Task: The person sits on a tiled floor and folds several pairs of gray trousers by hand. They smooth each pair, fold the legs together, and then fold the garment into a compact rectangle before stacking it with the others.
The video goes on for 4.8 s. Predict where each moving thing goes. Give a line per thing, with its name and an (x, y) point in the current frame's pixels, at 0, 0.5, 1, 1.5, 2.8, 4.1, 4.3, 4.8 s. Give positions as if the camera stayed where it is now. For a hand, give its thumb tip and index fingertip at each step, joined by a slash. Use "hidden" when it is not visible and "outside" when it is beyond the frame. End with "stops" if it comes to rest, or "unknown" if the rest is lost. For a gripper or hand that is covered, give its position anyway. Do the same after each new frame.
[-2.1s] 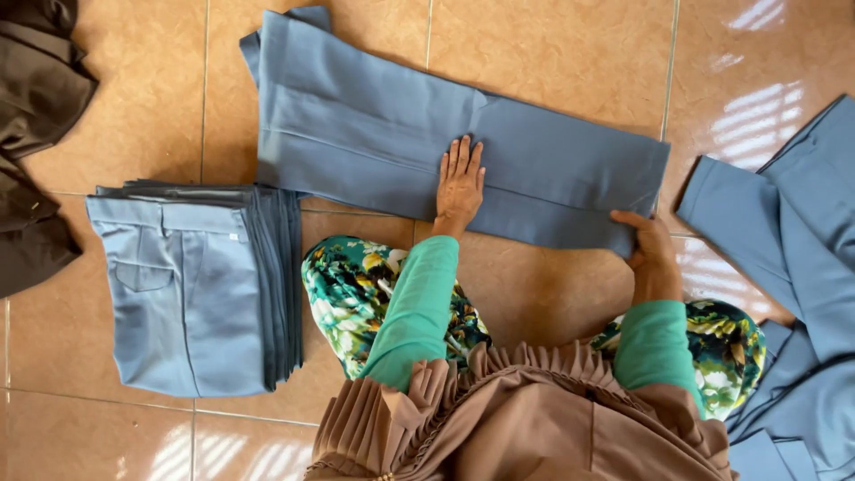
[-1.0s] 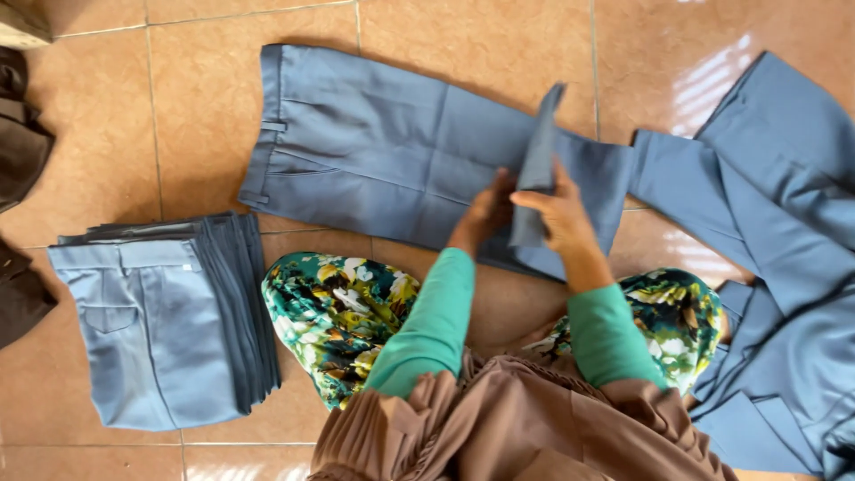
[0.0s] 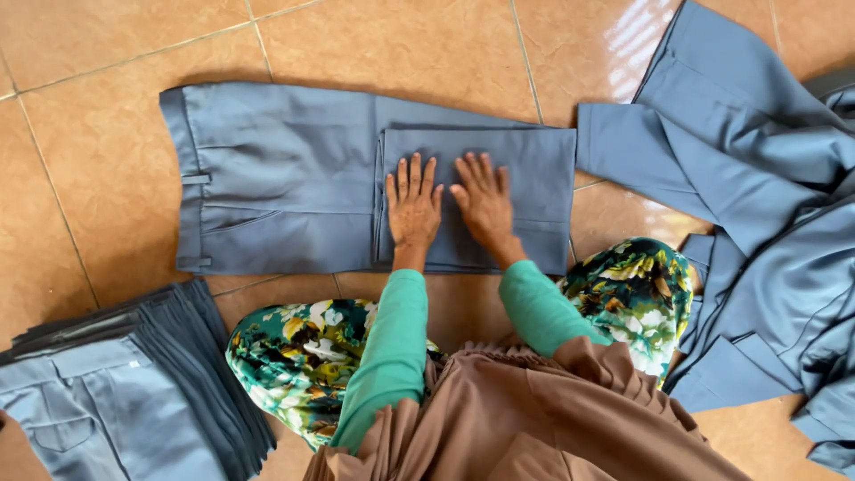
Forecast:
gray trousers: (381, 180) (378, 181) (378, 177) (373, 173) (389, 197) (427, 196) (424, 198) (431, 192)
left hand: (438, 188)/(431, 160) (433, 184)/(424, 156) (432, 181)/(423, 154) (427, 196)/(411, 168) (481, 266)/(487, 274) (384, 229)/(369, 208) (387, 244)/(370, 224) (389, 243)/(366, 223)
right hand: (457, 185)/(461, 156) (469, 181)/(478, 150) (546, 156)/(565, 141) (556, 202)/(573, 185) (409, 240)/(413, 203) (425, 236)/(424, 211) (419, 234)/(415, 208) (380, 239)/(372, 211)

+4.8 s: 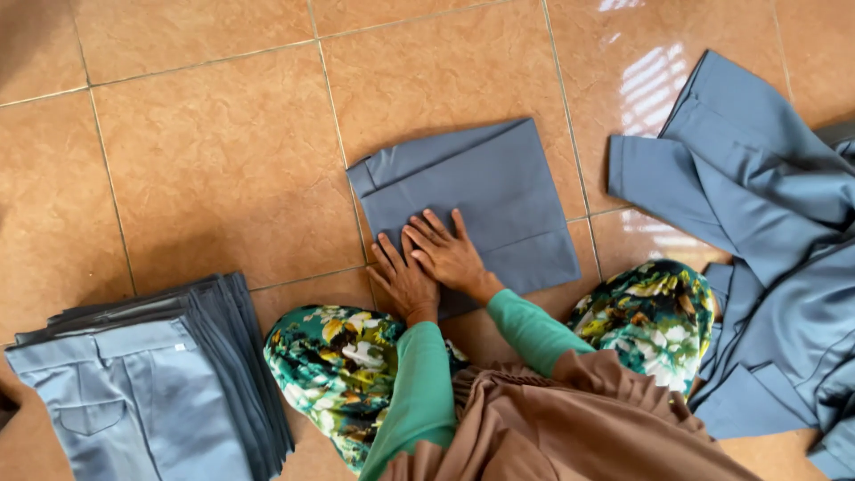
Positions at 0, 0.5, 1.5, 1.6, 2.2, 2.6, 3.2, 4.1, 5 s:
gray trousers: (468, 207) (457, 213) (463, 208) (462, 213) (476, 226) (407, 279) (454, 212) (464, 212) (465, 206)
left hand: (422, 253)/(403, 232) (424, 249)/(407, 226) (419, 249)/(404, 230) (410, 251)/(388, 234) (428, 260)/(397, 251) (386, 296)/(363, 287) (486, 291)/(472, 304) (491, 266)/(485, 238) (471, 197)/(473, 170)
right hand: (416, 248)/(411, 221) (506, 130)/(517, 102) (523, 252)/(539, 224) (529, 251)/(548, 221) (509, 312)/(527, 244) (480, 304)/(469, 288) (500, 271)/(503, 248) (492, 245)/(498, 216) (471, 191)/(479, 160)

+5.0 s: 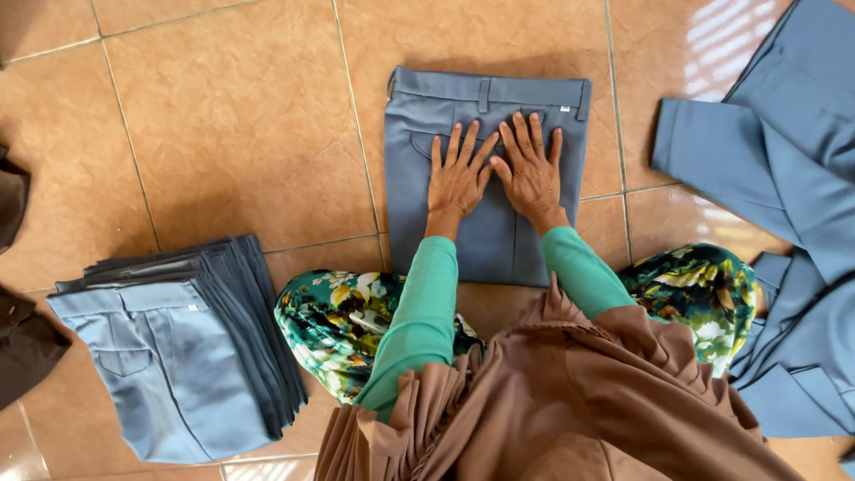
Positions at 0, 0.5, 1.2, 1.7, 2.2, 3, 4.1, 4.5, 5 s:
gray trousers: (484, 174) (486, 176) (498, 175) (495, 178) (300, 222) (170, 374) (143, 391) stops
left hand: (491, 164)/(496, 133) (406, 164)/(380, 142) (436, 174)/(416, 177) (432, 171)/(410, 169) (231, 222)/(212, 222) (123, 383)/(102, 397) (234, 305)/(185, 302) (314, 240)/(280, 222) (525, 191)/(518, 157)
right hand: (490, 158)/(502, 122) (493, 158)/(501, 124) (552, 160)/(582, 147) (547, 160)/(567, 152) (357, 209)/(369, 187) (208, 358)/(230, 320) (226, 297)/(195, 277) (329, 229)/(319, 198) (542, 196)/(568, 161)

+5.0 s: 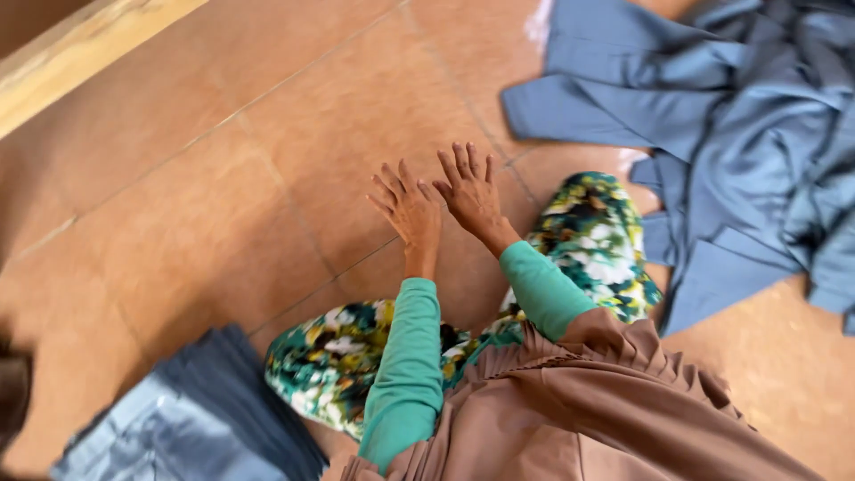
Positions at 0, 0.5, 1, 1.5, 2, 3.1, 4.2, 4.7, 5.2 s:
gray trousers: hidden (842, 104) (491, 55) (483, 77) (737, 151) (705, 138) (452, 146) (435, 172) (392, 191)
left hand: (421, 183)/(402, 160) (574, 150)/(576, 125) (440, 222)/(433, 206) (407, 206)/(389, 195) (445, 136)/(429, 128) (506, 72)/(490, 107) (281, 214)/(288, 229) (335, 266)/(344, 286) (286, 270)/(294, 276)
right hand: (434, 181)/(441, 150) (582, 151)/(605, 124) (478, 145)/(484, 103) (364, 161)/(375, 137) (634, 62)/(624, 75) (514, 162)/(527, 135) (377, 218)/(362, 212) (393, 263)/(381, 249) (348, 270)/(326, 253)

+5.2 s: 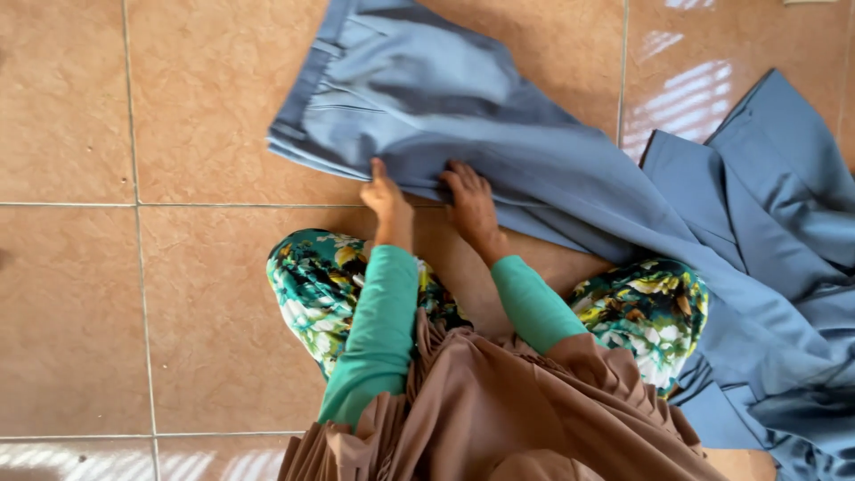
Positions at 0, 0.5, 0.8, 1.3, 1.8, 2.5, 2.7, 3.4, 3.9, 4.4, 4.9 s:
gray trousers: (561, 167) (477, 168) (480, 170) (483, 180) (412, 159) (404, 145) (401, 141) (404, 125) (395, 150) stops
left hand: (381, 165)/(380, 173) (353, 184)/(352, 206) (393, 193)/(388, 219) (386, 190)/(385, 211) (259, 159)/(277, 182) (339, 173)/(354, 181) (328, 157)/(350, 157) (246, 150)/(252, 164) (363, 169)/(343, 149) (434, 171)/(430, 140) (443, 167)/(436, 137)
right hand: (445, 206)/(442, 179) (406, 220)/(395, 205) (467, 194)/(457, 181) (460, 258)/(461, 233) (463, 213)/(449, 190) (516, 208)/(509, 197) (546, 206)/(541, 191) (596, 197)/(578, 189) (592, 191)/(606, 185) (464, 222)/(468, 208) (577, 169)/(595, 144)

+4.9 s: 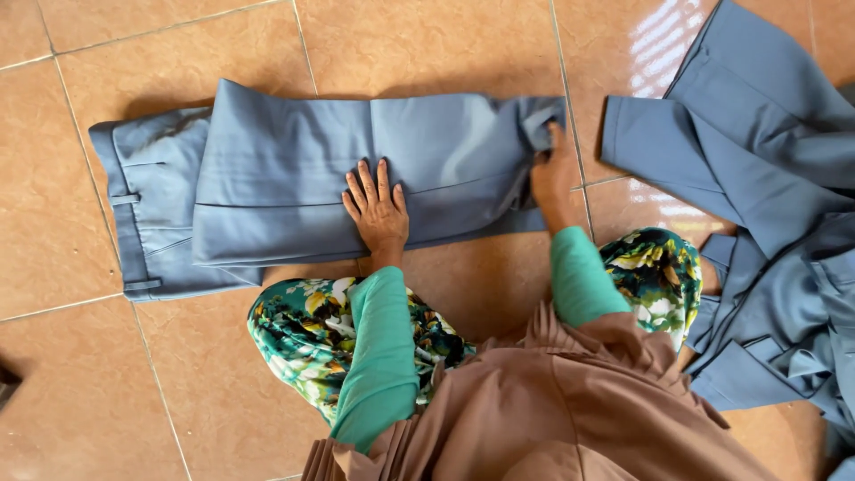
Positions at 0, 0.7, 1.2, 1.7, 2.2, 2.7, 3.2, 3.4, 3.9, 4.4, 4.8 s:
gray trousers: (341, 184) (344, 175) (346, 180) (344, 182) (349, 180) (342, 180) (342, 180) (338, 177) (345, 172) (341, 179) (431, 195)
left hand: (396, 187)/(380, 161) (413, 246)/(418, 237) (363, 233)/(366, 236) (361, 242)/(358, 246) (389, 236)/(381, 221) (458, 173)/(459, 143) (448, 143)/(445, 113) (424, 126)/(420, 96) (408, 182)/(391, 156) (398, 180)/(379, 159) (504, 179)/(494, 160)
right hand: (535, 155)/(546, 125) (548, 214)/(558, 211) (566, 191)/(578, 177) (570, 198)/(583, 180) (546, 198)/(566, 190) (463, 166)/(467, 137) (466, 139)/(471, 111) (486, 123)/(494, 93) (548, 163)/(584, 137) (540, 161)/(555, 146) (656, 144)/(659, 98)

